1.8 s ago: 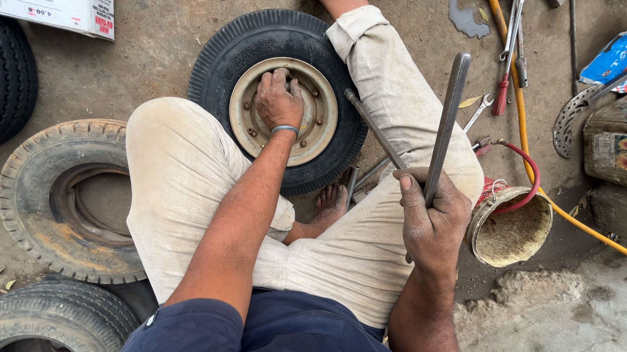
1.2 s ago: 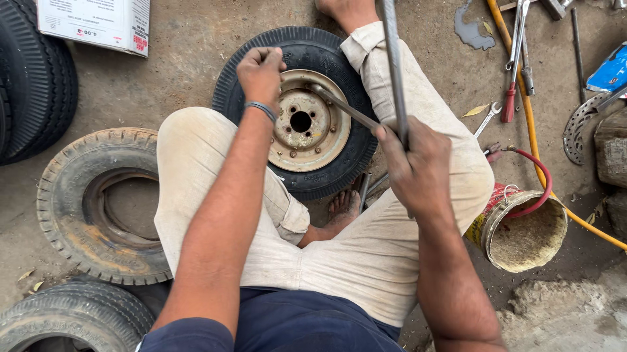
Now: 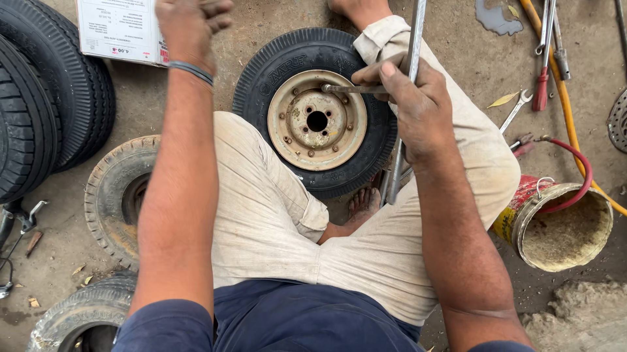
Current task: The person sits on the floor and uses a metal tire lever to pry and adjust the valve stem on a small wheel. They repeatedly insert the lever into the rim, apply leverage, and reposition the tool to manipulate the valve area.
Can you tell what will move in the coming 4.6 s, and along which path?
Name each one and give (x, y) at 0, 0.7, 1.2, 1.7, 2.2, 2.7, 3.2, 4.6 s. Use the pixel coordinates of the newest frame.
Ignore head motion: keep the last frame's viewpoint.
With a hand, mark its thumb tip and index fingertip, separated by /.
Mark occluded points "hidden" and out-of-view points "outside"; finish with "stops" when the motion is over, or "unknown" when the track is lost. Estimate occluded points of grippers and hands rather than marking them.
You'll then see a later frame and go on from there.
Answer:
metal T-handle socket wrench: (404, 90) (343, 71) (338, 71) (334, 71) (330, 70) (368, 55) (347, 55) (334, 43)
left hand: outside (355, 61)/(349, 51) unknown
right hand: (386, 68)/(369, 74) (378, 58)/(355, 56) unknown

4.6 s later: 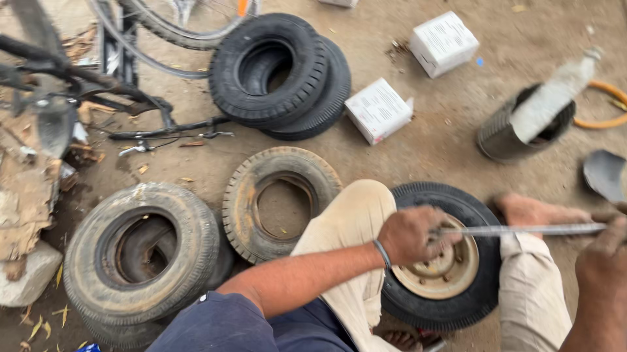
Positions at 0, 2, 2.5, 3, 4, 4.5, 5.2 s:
metal T-handle socket wrench: (509, 231) (485, 261) (490, 230) (505, 233) (495, 232) (508, 235) (510, 244)
left hand: (454, 232)/(441, 223) (412, 177)/(418, 175) unknown
right hand: (612, 220)/(592, 220) (615, 307)/(589, 320) (507, 285)/(503, 297) (462, 251)/(445, 246) (501, 217)/(511, 216) (523, 247)/(541, 250) (517, 297)/(536, 324)

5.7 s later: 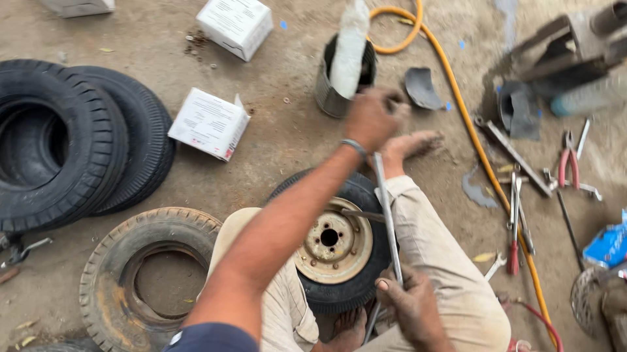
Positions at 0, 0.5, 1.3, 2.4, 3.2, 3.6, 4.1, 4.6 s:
metal T-handle socket wrench: (386, 215) (384, 213) (381, 214) (363, 210) (385, 213) (380, 218) (383, 226) (381, 225)
left hand: (407, 106)/(401, 99) (428, 123)/(425, 117) (387, 134)/(387, 132) (349, 218)/(349, 209) (379, 119)/(381, 130) (389, 130)/(391, 141) (420, 143)/(414, 149) (377, 163)/(379, 157)
right hand: (381, 282)/(389, 288) (366, 264)/(367, 282) (351, 262)/(361, 252) (385, 250)/(385, 223) (393, 261)/(388, 261) (366, 281)/(367, 277) (352, 273)/(358, 284) (373, 260)/(389, 253)

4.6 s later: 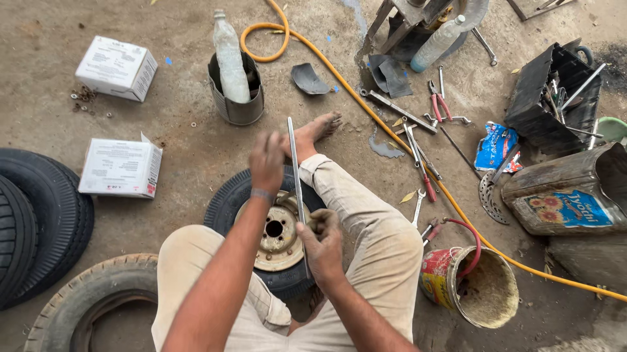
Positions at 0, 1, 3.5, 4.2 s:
metal T-handle socket wrench: (298, 191) (283, 220) (295, 199) (342, 227)
left hand: (277, 143)/(280, 139) (280, 206)/(278, 201) (236, 188)/(242, 191) (258, 227)/(258, 223)
right hand: (300, 220)/(314, 211) (297, 228)/(287, 211) (299, 207)/(298, 192) (348, 238)/(348, 229)

